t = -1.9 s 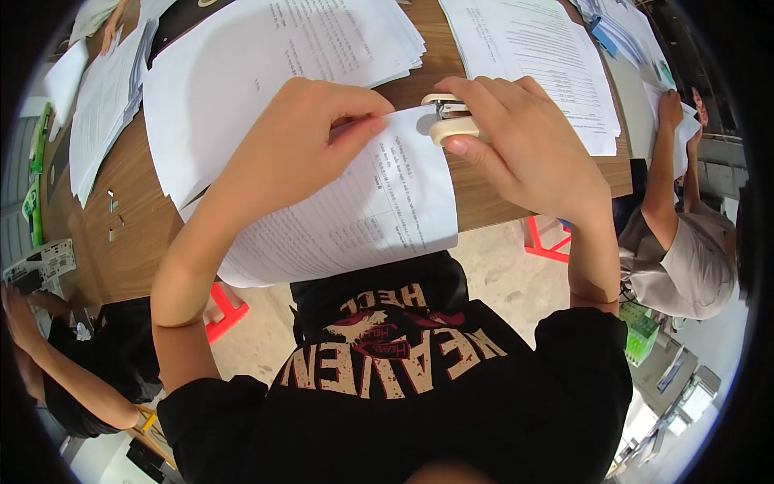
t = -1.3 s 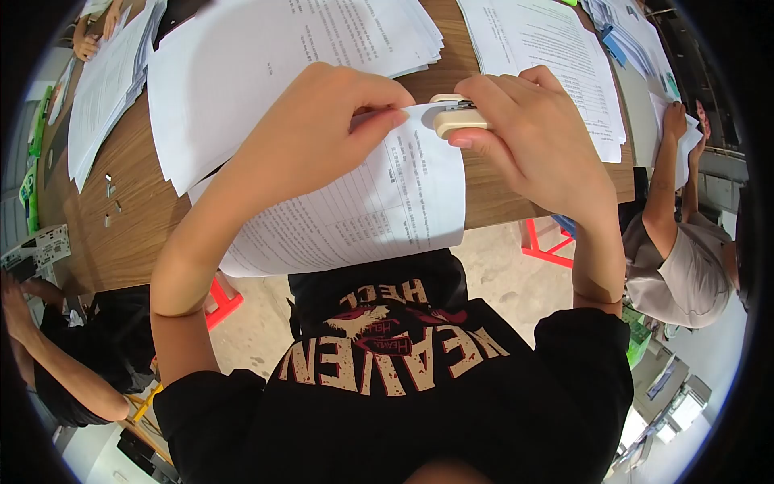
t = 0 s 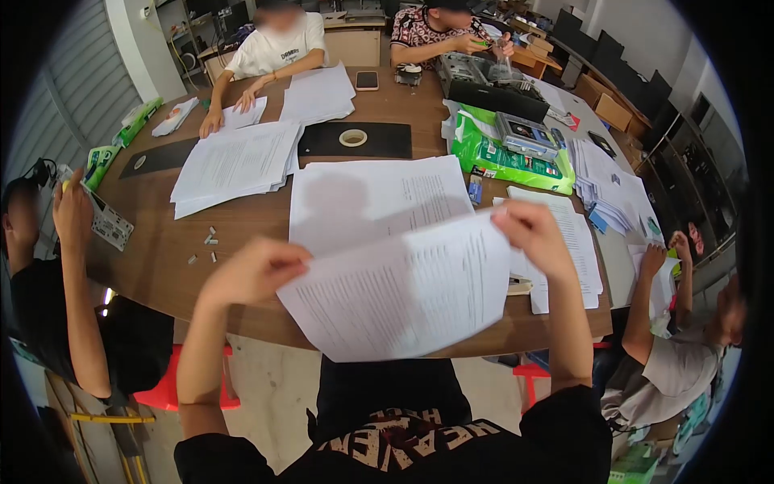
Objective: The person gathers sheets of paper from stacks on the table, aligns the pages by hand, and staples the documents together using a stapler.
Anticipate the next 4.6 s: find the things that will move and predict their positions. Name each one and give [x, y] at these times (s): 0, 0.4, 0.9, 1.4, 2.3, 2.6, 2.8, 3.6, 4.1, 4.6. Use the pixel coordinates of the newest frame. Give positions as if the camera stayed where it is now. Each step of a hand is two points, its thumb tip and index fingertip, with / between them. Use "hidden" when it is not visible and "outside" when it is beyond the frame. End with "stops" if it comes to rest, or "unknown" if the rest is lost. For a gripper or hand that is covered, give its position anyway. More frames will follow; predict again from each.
set of printed sheets: [397, 290] [385, 160] [388, 214] [398, 212] stops
set of printed sheets: [566, 242] [566, 242] [566, 242] [566, 242] [608, 245] [601, 249] [598, 252] [629, 231] [558, 232] [429, 285]
left hand: [304, 271]/[306, 267] [289, 146]/[299, 133] [329, 267]/[337, 253] [520, 239]/[522, 227] [559, 227]/[547, 222] [544, 214]/[534, 212] [540, 212]/[531, 212] [590, 236]/[595, 211] [436, 267]/[450, 232] [325, 295]/[320, 266]
right hand: [495, 218]/[491, 224] [504, 146]/[494, 136] [477, 248]/[471, 231] [582, 280]/[583, 268] [576, 285]/[576, 273] [575, 285]/[575, 274] [574, 286]/[574, 274] [605, 282]/[625, 274] [563, 280]/[573, 259] [501, 291]/[504, 265]

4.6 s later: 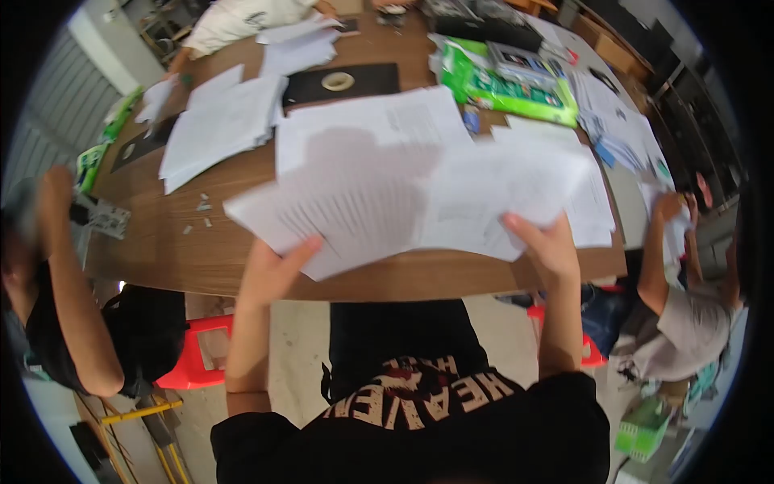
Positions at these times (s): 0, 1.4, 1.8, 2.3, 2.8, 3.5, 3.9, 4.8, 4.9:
set of printed sheets: [411, 206] [405, 199] [408, 204] [423, 249] [443, 147] [447, 162] [411, 166] [401, 148] [401, 140]
left hand: [311, 239]/[304, 209] [304, 248]/[312, 243] [304, 252]/[293, 235] [453, 216]/[461, 171] [360, 144]/[376, 137] [370, 245]/[370, 211] [366, 243]/[368, 220] [362, 228]/[366, 213] [349, 222]/[355, 205]
right hand: [506, 219]/[507, 191] [521, 201]/[515, 182] [523, 196]/[519, 191] [512, 200]/[514, 196] [584, 200]/[525, 147] [478, 243]/[501, 207] [444, 242]/[464, 209] [443, 237]/[441, 225] [444, 245]/[443, 227]

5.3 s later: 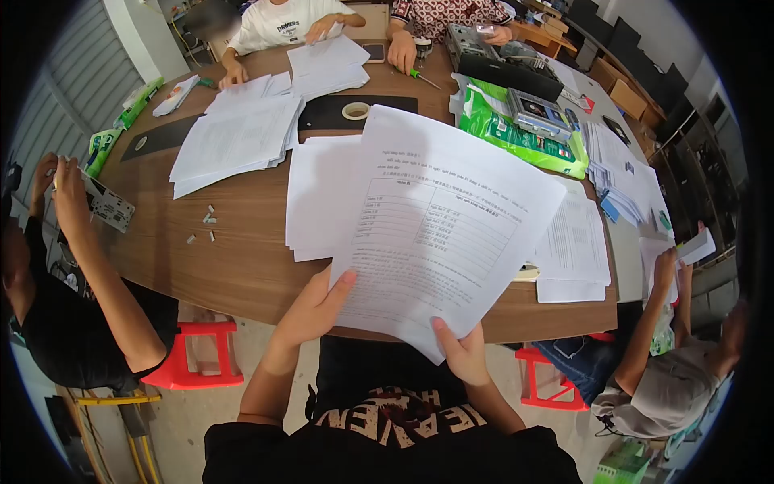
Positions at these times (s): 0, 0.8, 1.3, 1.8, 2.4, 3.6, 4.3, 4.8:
set of printed sheets: [435, 230] [410, 280] [440, 282] [436, 281] [434, 285] [397, 268] [402, 246] [403, 331]
left hand: [351, 270]/[364, 257] [344, 275]/[351, 269] [461, 211]/[458, 214] [458, 216]/[458, 214] [457, 222]/[458, 227] [254, 290]/[289, 223] [315, 296]/[319, 278] [304, 328]/[315, 315]
right hand: [438, 321]/[446, 295] [467, 219]/[462, 211] [493, 236]/[486, 226] [491, 238]/[486, 215] [488, 244]/[482, 218] [498, 253]/[492, 241] [481, 287]/[484, 267] [478, 326]/[475, 312]

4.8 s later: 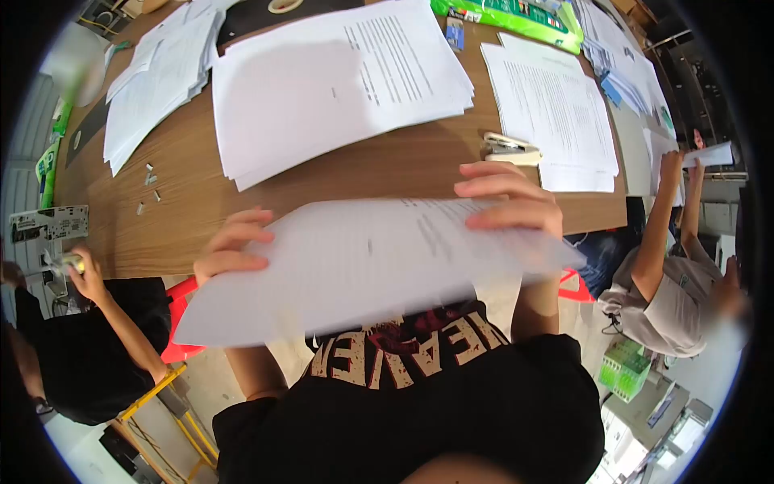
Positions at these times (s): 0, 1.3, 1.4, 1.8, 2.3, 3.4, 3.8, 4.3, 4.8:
cream stapler: [512, 150] [512, 150] [512, 150] [512, 150] [510, 154] [501, 167] [524, 134] stops
set of printed sheets: [375, 264] [382, 228] [385, 227] [391, 226] [400, 229] [390, 227] [379, 230] [390, 206] outside
left hand: [252, 285]/[263, 264] [282, 201]/[267, 176] [358, 181]/[370, 157] [464, 155]/[461, 151] [466, 156]/[466, 152] [463, 164]/[466, 159] [461, 164]/[461, 155] [266, 235]/[276, 205] [205, 101]/[223, 81]
right hand: [478, 243]/[472, 223] [456, 213]/[450, 193] [454, 215]/[447, 192] [457, 219]/[450, 191] [509, 166]/[515, 133] [504, 179]/[501, 156] [496, 184]/[500, 144] [496, 134]/[509, 144] [478, 27]/[462, 7]

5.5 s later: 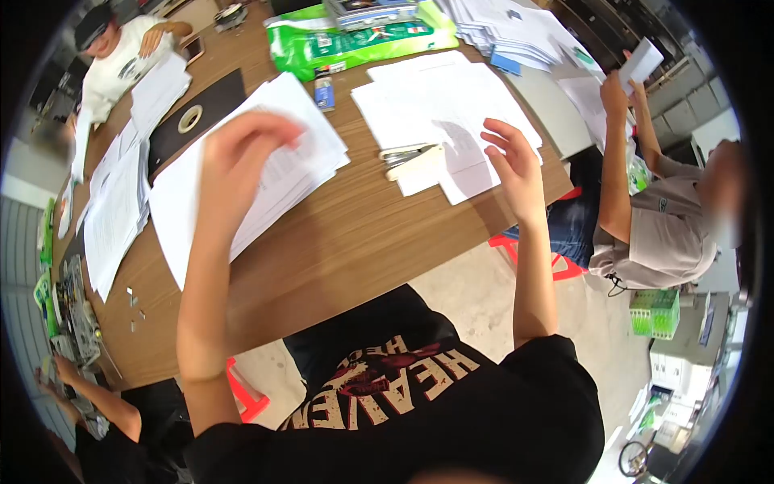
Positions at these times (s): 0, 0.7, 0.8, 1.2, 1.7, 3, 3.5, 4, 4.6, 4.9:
set of printed sheets: [441, 111] [457, 118] [459, 114] [460, 116] [467, 64] [315, 174] [302, 158] [311, 159] [312, 144] [277, 187]
left hand: [276, 137]/[293, 135] [438, 90]/[427, 66] [439, 89]/[428, 66] [438, 90]/[431, 75] [440, 39]/[428, 25] [246, 278]/[240, 245] [246, 256]/[240, 229] [250, 258]/[242, 229] [263, 259]/[260, 233] [260, 262]/[255, 237]
right hand: [488, 151]/[481, 126] [535, 180]/[519, 160] [533, 179]/[518, 159] [531, 182]/[519, 160] [530, 201]/[529, 176] [324, 262]/[319, 229] [330, 255]/[320, 235] [331, 257]/[324, 233] [241, 372]/[182, 448] [163, 335]/[77, 267]

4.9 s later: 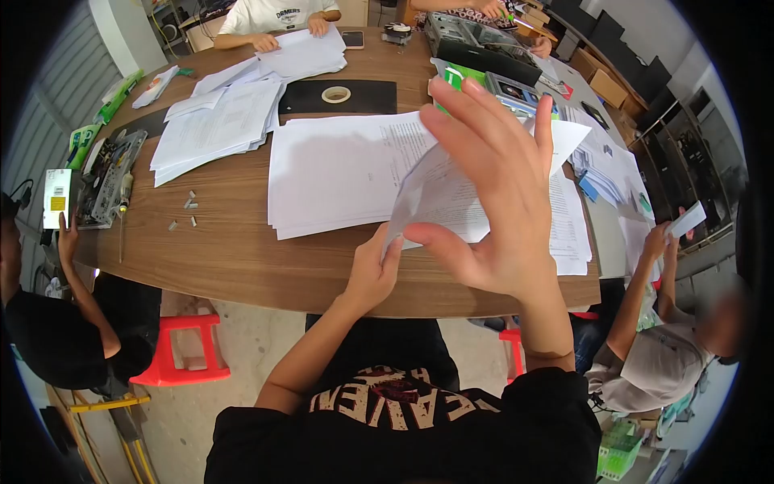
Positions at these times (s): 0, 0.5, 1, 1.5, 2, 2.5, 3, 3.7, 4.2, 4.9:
set of printed sheets: [441, 194] [403, 207] [431, 234] [437, 281] [428, 268] [421, 267] stops
left hand: [397, 239]/[402, 219] [392, 234]/[394, 239] [377, 291]/[377, 280] [403, 177]/[412, 169] [431, 202]/[428, 200] [454, 214]/[447, 215] [458, 217]/[449, 218] [459, 222]/[453, 223] [460, 225]/[455, 227] [455, 228]/[450, 229]
right hand: [409, 227]/[421, 123] [445, 195]/[400, 165] [477, 148]/[469, 134] [464, 188]/[460, 175] [471, 205]/[465, 202] [506, 236]/[504, 210] [509, 223]/[506, 200] [482, 242]/[486, 209] [476, 250]/[480, 217] [510, 222]/[517, 191]

